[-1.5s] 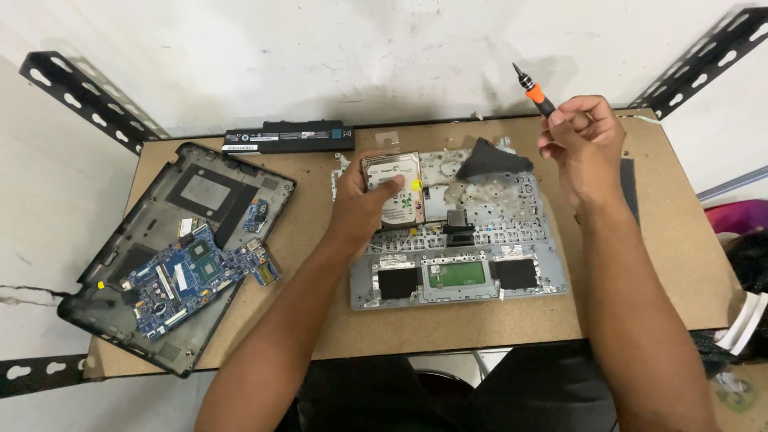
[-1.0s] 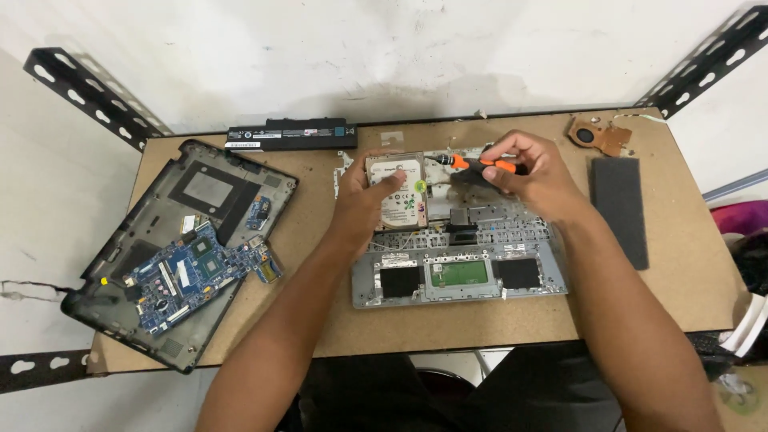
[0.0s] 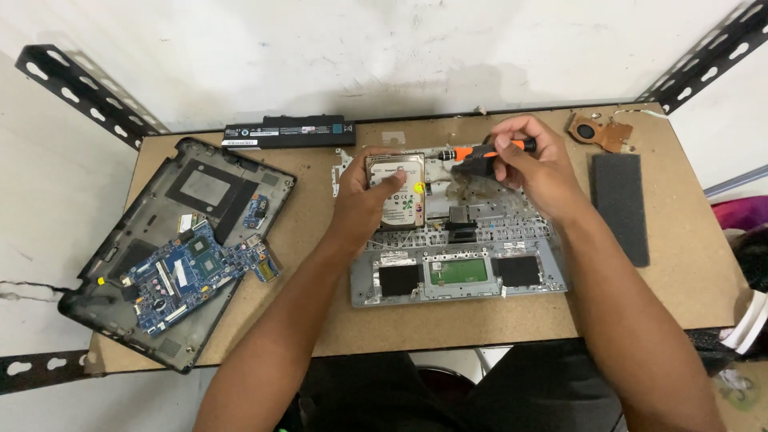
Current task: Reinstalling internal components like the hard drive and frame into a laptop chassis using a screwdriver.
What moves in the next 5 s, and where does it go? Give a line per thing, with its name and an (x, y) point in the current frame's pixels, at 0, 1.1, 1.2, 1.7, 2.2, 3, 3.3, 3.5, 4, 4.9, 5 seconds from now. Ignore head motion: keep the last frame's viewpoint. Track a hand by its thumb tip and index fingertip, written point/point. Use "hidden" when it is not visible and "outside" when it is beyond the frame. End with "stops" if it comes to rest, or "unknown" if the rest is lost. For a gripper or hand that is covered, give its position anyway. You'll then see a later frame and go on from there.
orange and black screwdriver: (484, 150) (503, 138) (500, 140) (519, 149) (600, 140) (551, 161) (538, 156) (541, 158) (550, 166) stops
white-labeled laptop hard drive: (396, 192) (400, 191) (401, 192) (407, 198) (406, 198) (402, 197) (403, 196) (404, 188) (400, 178) (433, 192) (434, 191)
crumpled black sheet: (479, 166) (479, 166) (479, 166) (479, 166) (479, 166) (479, 166) (479, 166) (479, 166) (479, 187) (475, 182) (473, 183)
left hand: (403, 175)/(402, 154) (407, 174)/(400, 146) (409, 178)/(402, 151) (415, 184)/(409, 156) (413, 178)/(417, 168) (406, 180)/(415, 170) (403, 182)/(408, 159) (400, 184)/(403, 153) (401, 176)/(380, 154) (425, 189)/(415, 173) (425, 188)/(415, 172)
right hand: (499, 141)/(497, 133) (522, 123)/(525, 124) (521, 123)/(524, 125) (539, 108)/(528, 125) (656, 89)/(627, 123) (531, 147)/(540, 127) (528, 146)/(532, 130) (515, 127)/(519, 112) (470, 207)/(462, 172) (455, 167)/(469, 174) (452, 166)/(456, 173)

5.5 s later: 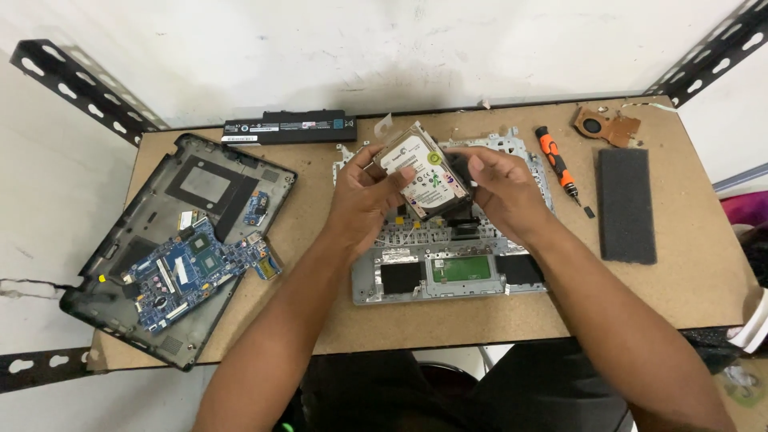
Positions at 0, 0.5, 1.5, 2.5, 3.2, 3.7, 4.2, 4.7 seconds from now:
crumpled black sheet: (461, 178) (449, 175) (426, 146) (413, 142) (418, 139) (441, 151) (455, 153) (459, 158)
left hand: (415, 172)/(404, 150) (426, 173)/(410, 146) (420, 180)/(402, 148) (426, 175)/(399, 148) (429, 176)/(405, 153) (431, 181)/(427, 172) (432, 184)/(427, 168) (441, 182)/(430, 165)
right hand: (470, 156)/(447, 147) (440, 203)/(439, 140) (442, 185)/(443, 147) (444, 179)/(443, 157) (443, 178)/(443, 155) (447, 181)/(454, 146) (441, 189)/(446, 134) (440, 192)/(444, 138)

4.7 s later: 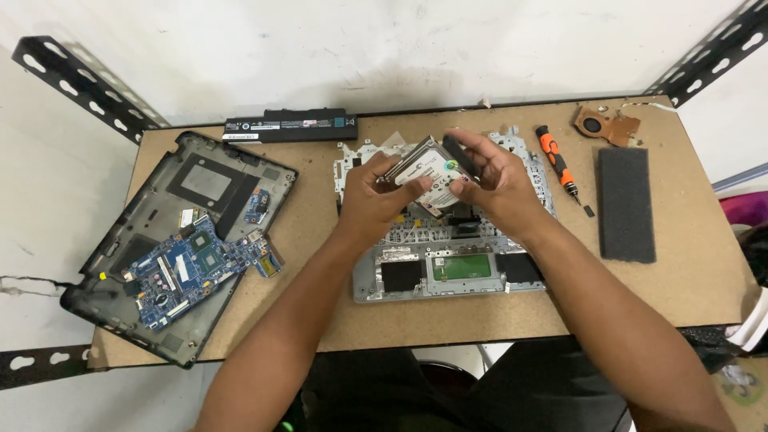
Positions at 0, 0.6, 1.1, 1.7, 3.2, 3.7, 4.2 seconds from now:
white-labeled laptop hard drive: (426, 176) (431, 176) (448, 157) (453, 152) (440, 178) (418, 158) (403, 152)
crumpled black sheet: (460, 156) (464, 161) (482, 143) (486, 140) (472, 162) (467, 164) (476, 159)
left hand: (441, 180)/(430, 163) (432, 180)/(422, 173) (394, 149)/(400, 148) (330, 131)/(355, 150) (428, 173)/(428, 161) (398, 153)/(399, 144) (382, 147)/(386, 136)
right hand: (440, 190)/(444, 136) (442, 190)/(443, 152) (460, 164)/(464, 130) (463, 158)/(471, 126) (452, 170)/(449, 142) (451, 178)/(456, 127) (474, 156)/(479, 136)

